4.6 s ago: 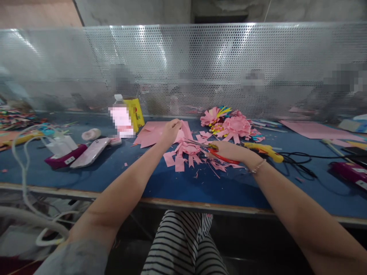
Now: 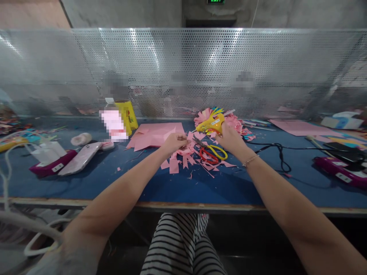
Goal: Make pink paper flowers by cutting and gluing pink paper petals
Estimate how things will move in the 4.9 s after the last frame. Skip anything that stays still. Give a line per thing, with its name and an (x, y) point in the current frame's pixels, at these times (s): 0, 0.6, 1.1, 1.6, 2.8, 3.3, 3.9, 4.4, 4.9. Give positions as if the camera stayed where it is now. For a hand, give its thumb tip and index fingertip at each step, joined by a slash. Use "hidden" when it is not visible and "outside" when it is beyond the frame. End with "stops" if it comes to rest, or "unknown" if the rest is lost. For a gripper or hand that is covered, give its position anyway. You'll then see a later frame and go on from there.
yellow hot glue gun: (213, 124) (215, 124) (233, 136) (251, 149) stops
pink paper flower: (185, 151) (185, 151) (185, 151) (185, 151) (184, 150) (184, 157) (198, 141) (206, 132) (202, 134)
small pink paper petal: (190, 137) (189, 136) (188, 134) (185, 132) (173, 132) (175, 132) (183, 132) (190, 136) (192, 139)
left hand: (192, 143)/(188, 142) (192, 141)/(186, 142) (188, 136)/(185, 141) (183, 134)/(182, 138) (170, 135)/(169, 138) (174, 135)/(174, 137) (182, 134)/(180, 137) (188, 137)/(185, 140) (192, 141)/(189, 144)

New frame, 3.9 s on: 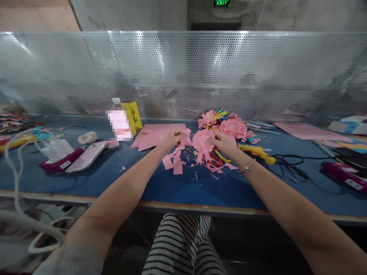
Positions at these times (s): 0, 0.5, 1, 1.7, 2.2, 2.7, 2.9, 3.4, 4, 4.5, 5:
pink paper flower: (203, 142) (211, 134) (207, 136) (205, 137) (205, 137) (205, 137) (204, 138) (205, 138) (206, 143) stops
small pink paper petal: (187, 133) (194, 137) (196, 140) (195, 142) hidden hidden hidden hidden hidden hidden hidden
left hand: (187, 135)/(184, 138) (193, 138)/(189, 142) (196, 142)/(193, 145) (194, 142)/(197, 141) (194, 145)/(195, 143) (196, 146)/(196, 139) (197, 146)/(198, 135) (197, 144)/(199, 137) (191, 141)/(195, 144) (192, 142)/(199, 141) (193, 143)/(199, 142)
right hand: (208, 140)/(211, 141) (216, 133)/(219, 131) (209, 138)/(216, 136) (209, 138)/(213, 134) (210, 138)/(209, 128) unknown

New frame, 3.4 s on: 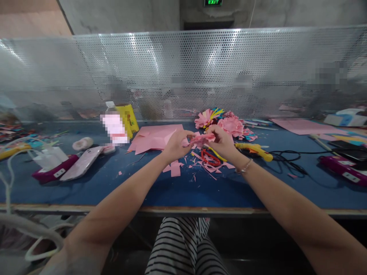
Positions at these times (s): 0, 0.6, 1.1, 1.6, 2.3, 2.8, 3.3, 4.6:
pink paper flower: (201, 139) (202, 144) (201, 145) (201, 146) (200, 146) (191, 132) hidden (195, 128)
left hand: (193, 144)/(195, 137) (188, 142)/(192, 145) (189, 143)/(195, 142) (190, 144)/(195, 143) (192, 148)/(195, 146) (194, 140)/(192, 134) unknown
right hand: (206, 141)/(209, 138) (208, 147)/(207, 149) (208, 149)/(203, 151) (208, 151)/(202, 153) (206, 150)/(208, 151) (203, 139)/(204, 132) (204, 140)/(205, 137) (195, 143)/(204, 151)

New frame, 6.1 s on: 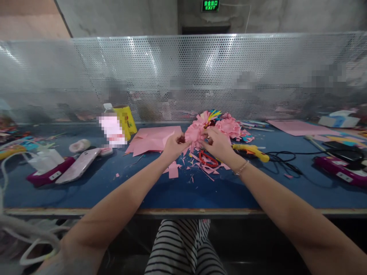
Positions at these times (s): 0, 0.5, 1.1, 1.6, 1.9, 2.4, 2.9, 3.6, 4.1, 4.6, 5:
left hand: (191, 142)/(187, 142) (193, 144)/(189, 144) (194, 143)/(190, 143) (188, 140)/(184, 141) (189, 142)/(182, 143) (190, 143)/(184, 144) (194, 148)/(189, 149) (186, 141)/(182, 141) (192, 146)/(187, 146) (194, 146)/(190, 148) (190, 143)/(186, 144)
right hand: (200, 141)/(201, 137) (202, 140)/(203, 139) (206, 138)/(206, 137) (210, 133)/(211, 134) (209, 132)/(210, 133) (210, 131)/(210, 130) (206, 137)/(206, 134) (207, 141)/(204, 140) (204, 139)/(204, 134) (207, 137)/(206, 135) (207, 136)/(207, 137)

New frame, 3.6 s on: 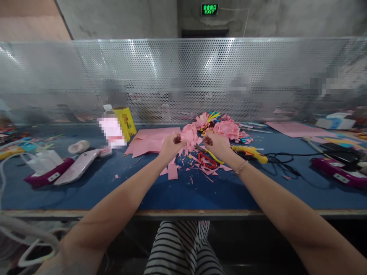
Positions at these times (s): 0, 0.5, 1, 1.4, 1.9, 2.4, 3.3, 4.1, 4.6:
pink paper flower: (190, 137) (197, 140) (198, 140) (195, 137) (191, 135) (192, 136) (195, 143) (191, 137) (192, 138)
left hand: (186, 142)/(181, 143) (191, 147)/(187, 148) (194, 148)/(189, 149) (189, 144)/(186, 145) (186, 141)/(182, 142) unknown
right hand: (206, 143)/(204, 141) (203, 140)/(204, 136) (207, 139)/(205, 137) (206, 137)/(206, 138) (203, 140)/(204, 143) (201, 143)/(204, 143) (213, 128)/(218, 129) (206, 148)/(202, 147) (206, 145)/(202, 144)

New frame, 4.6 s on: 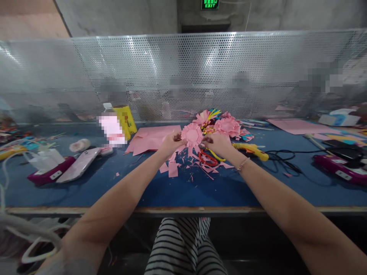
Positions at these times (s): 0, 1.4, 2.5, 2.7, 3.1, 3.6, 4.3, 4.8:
right hand: (206, 142)/(203, 142) (198, 143)/(198, 143) (200, 140)/(197, 144) (199, 141)/(197, 145) (200, 140)/(198, 145) (208, 135)/(207, 136) (205, 133)/(204, 131) (202, 137)/(205, 136)

